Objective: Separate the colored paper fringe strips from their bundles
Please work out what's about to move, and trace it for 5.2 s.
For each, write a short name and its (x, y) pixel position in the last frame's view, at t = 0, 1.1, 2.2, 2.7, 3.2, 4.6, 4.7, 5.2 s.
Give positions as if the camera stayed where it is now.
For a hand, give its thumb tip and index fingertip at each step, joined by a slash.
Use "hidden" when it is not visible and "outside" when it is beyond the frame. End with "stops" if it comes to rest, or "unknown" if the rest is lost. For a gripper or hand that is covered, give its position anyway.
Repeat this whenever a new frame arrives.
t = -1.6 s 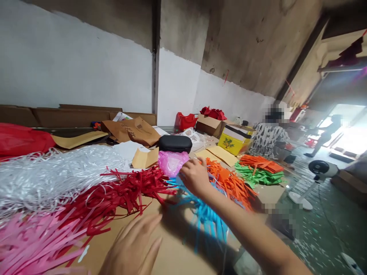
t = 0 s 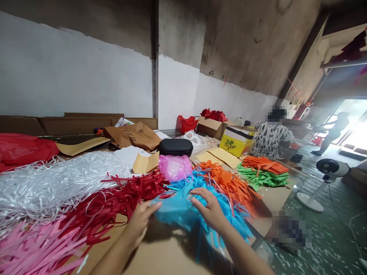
blue paper fringe sheet: (175, 211) hidden (136, 256) outside outside (144, 268) stops
right hand: (189, 200)/(185, 198) (129, 270)/(113, 272) (153, 237)/(131, 240) outside (157, 272)/outside (158, 257)/(161, 258) (159, 250)/(162, 253) (158, 263)/(157, 252)

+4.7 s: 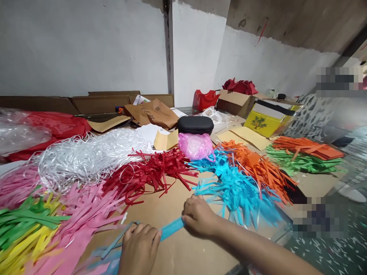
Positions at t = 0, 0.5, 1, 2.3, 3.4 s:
left hand: (158, 232)/(158, 241) (155, 235)/(167, 231) (160, 230)/(166, 233) (164, 230)/(168, 231) (155, 228)/(157, 232)
right hand: (183, 217)/(186, 220) (183, 228)/(181, 219) (179, 223)/(175, 214) (184, 216)/(180, 216) (182, 218)/(184, 219)

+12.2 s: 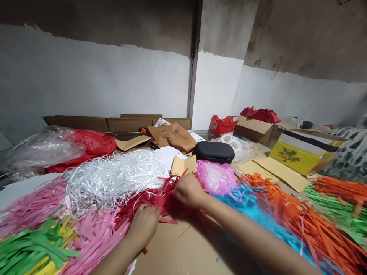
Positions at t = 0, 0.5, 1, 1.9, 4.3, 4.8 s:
red paper fringe sheet: (165, 202) (165, 203) (169, 199) (165, 195) outside outside
left hand: (160, 214)/(159, 217) (155, 214)/(155, 215) (162, 209)/(164, 210) (158, 183)/(159, 183) unknown
right hand: (176, 197)/(178, 196) (180, 201)/(182, 204) (179, 201)/(181, 204) (164, 220)/(169, 210) outside outside

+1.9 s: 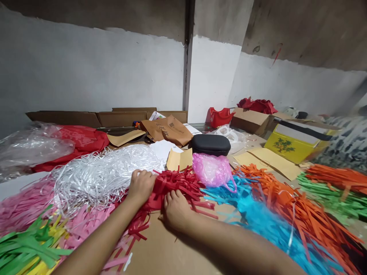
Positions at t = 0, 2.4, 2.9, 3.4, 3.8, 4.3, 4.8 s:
red paper fringe sheet: (159, 192) outside outside outside outside outside outside
right hand: (159, 217)/(164, 206) outside outside outside outside outside outside

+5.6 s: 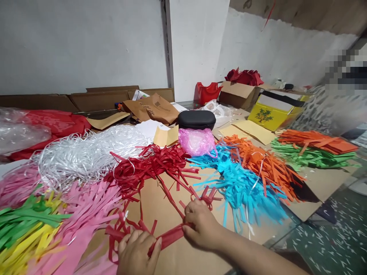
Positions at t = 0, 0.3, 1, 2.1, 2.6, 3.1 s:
red paper fringe sheet: (171, 236) (171, 236) (169, 233) (174, 231) (174, 227) (173, 233)
left hand: (157, 237)/(154, 249) (156, 237)/(155, 241) (158, 240)/(163, 242) (153, 238)/(162, 238) (163, 234)/(167, 237) (167, 235)/(164, 232)
right hand: (183, 227)/(186, 228) (184, 225)/(186, 224) (177, 230)/(178, 228) (185, 225)/(186, 220) (179, 226)/(178, 220) (185, 225)/(189, 224)

